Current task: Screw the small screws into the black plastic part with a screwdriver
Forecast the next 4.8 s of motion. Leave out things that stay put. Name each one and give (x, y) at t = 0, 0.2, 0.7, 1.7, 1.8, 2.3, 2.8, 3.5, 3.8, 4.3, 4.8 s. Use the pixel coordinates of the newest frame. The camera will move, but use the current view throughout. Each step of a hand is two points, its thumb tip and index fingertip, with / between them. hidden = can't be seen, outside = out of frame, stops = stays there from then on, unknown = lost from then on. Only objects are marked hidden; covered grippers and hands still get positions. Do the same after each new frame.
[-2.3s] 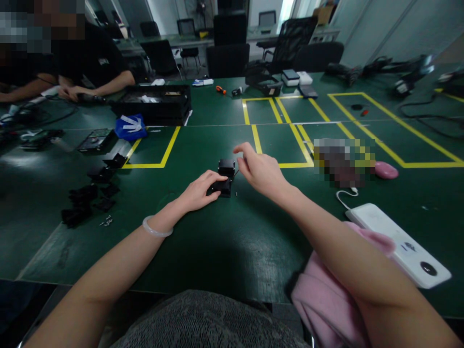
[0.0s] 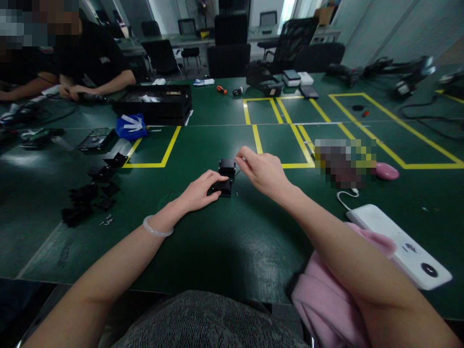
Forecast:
left hand: (219, 192)/(228, 180) (219, 192)/(228, 180) (220, 192)/(227, 180) (219, 192)/(228, 180) (218, 192)/(227, 180) (217, 192)/(227, 180) (217, 191)/(226, 180) (221, 186)/(227, 180) (221, 186)/(226, 180) stops

